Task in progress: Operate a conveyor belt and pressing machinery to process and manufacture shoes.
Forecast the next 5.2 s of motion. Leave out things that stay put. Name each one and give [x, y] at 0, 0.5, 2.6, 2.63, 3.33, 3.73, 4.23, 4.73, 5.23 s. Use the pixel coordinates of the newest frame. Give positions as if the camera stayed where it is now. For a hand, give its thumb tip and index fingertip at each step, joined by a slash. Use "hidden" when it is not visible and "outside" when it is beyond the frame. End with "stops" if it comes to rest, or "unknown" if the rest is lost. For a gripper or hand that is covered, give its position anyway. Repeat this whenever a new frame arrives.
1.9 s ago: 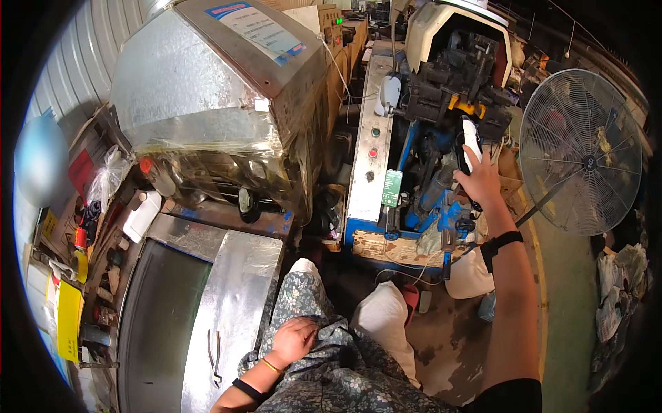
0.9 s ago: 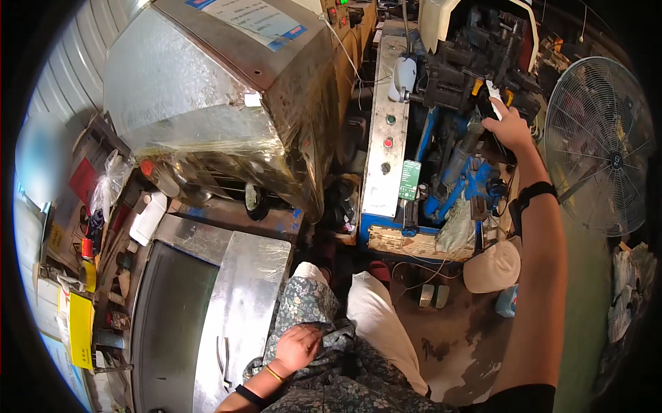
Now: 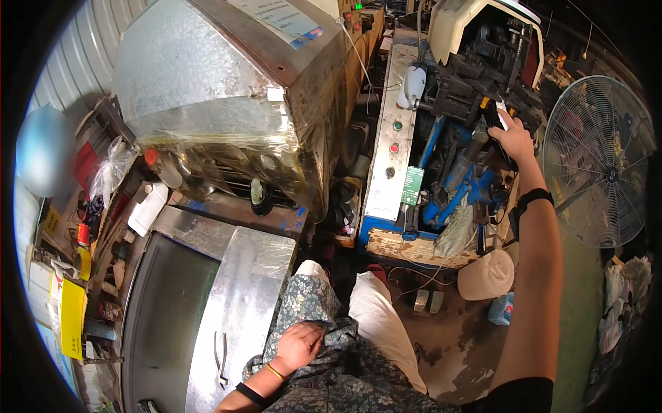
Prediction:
black shoe on a green last with white insole: [496, 117] [498, 113] [299, 323] [291, 332] [215, 208] [233, 201] stops
left hand: [321, 338]/[322, 333] [320, 337]/[322, 333] [256, 280]/[299, 290] [249, 287]/[290, 300] [216, 218]/[206, 205] [236, 229]/[231, 217] [184, 371]/[175, 363] [191, 360]/[180, 354] [222, 345]/[212, 334]
right hand: [494, 132]/[501, 109] [493, 123]/[500, 101] [345, 349]/[335, 341] [339, 353]/[325, 350] [275, 319]/[276, 316] [286, 312]/[286, 308] [276, 321]/[278, 319] stops

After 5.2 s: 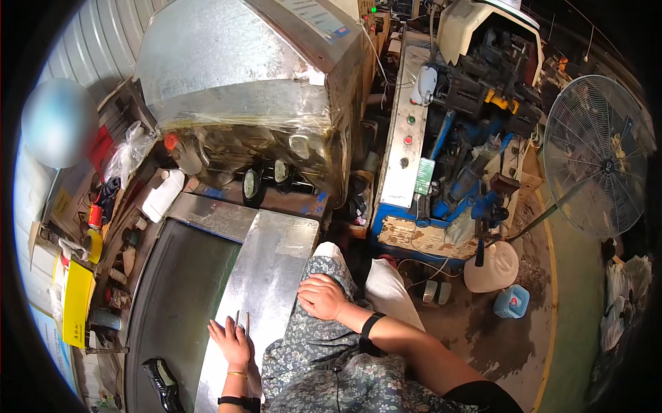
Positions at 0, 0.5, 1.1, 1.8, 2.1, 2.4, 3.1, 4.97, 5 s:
black shoe on a green last with white insole: [163, 385] [163, 385] [165, 379] [170, 376] [163, 348] [269, 336] [362, 337] [309, 319] [308, 319]
left hand: [238, 330]/[228, 320] [264, 334]/[251, 320] [178, 366]/[161, 364] [190, 401]/[187, 403] [189, 376]/[198, 370] [258, 350]/[302, 350] [338, 291]/[347, 284] [304, 308]/[289, 295] [302, 309]/[289, 296]
right hand: [301, 299]/[301, 295] [301, 299]/[301, 295] [304, 299]/[303, 296] [307, 296]/[307, 294] [303, 287]/[302, 283] [320, 325]/[306, 254] [345, 337]/[348, 303] [321, 311]/[329, 285] [321, 311]/[330, 286]

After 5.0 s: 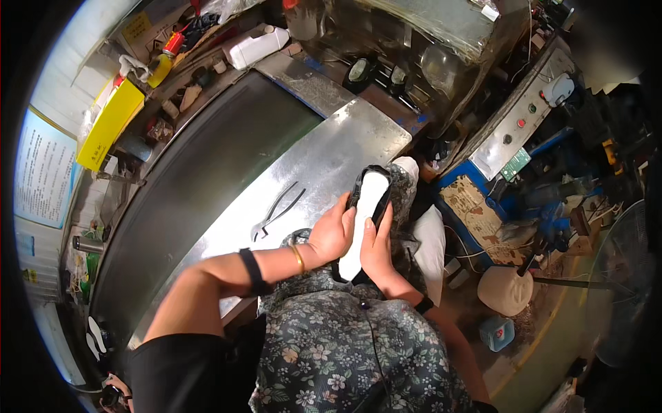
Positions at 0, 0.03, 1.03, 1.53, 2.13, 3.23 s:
black shoe on a green last with white insole: [364, 219] [363, 218] [332, 218] [537, 187] [600, 187] [603, 162]
left hand: [356, 208]/[347, 188] [354, 208]/[347, 190] [321, 162]/[336, 168] [369, 234]/[376, 219] [372, 235]/[378, 230] [379, 233]/[384, 229]
right hand: [370, 220]/[390, 200] [371, 220]/[391, 201] [348, 226]/[357, 201] [517, 237]/[541, 208] [589, 201]/[603, 184] [594, 172]/[607, 161]

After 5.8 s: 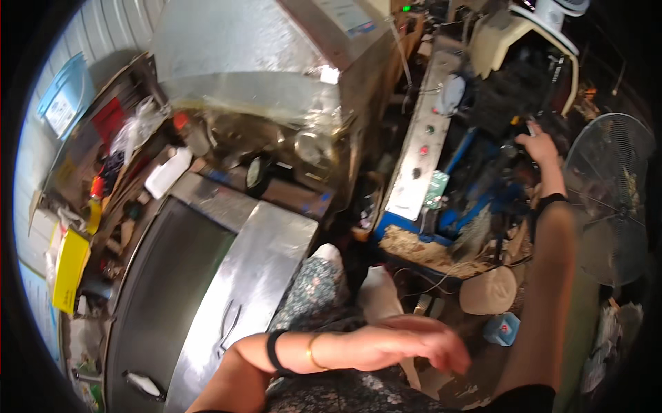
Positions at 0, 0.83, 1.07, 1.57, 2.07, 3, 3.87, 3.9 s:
black shoe on a green last with white insole: [532, 130] [474, 215] [331, 299] [326, 322] [280, 177] stops
left hand: [434, 343]/[455, 366] [362, 292]/[377, 285] [304, 267]/[332, 267] [274, 267]/[262, 252] [273, 266]/[259, 249] [273, 265]/[260, 253] [278, 263]/[264, 252] [279, 263]/[264, 251]
right hand: [521, 139]/[530, 120] [458, 270]/[491, 237] [365, 337]/[381, 284] [361, 322]/[347, 309] [272, 274]/[271, 265] [199, 385]/[213, 382] [174, 389]/[183, 388] [172, 383]/[181, 383]

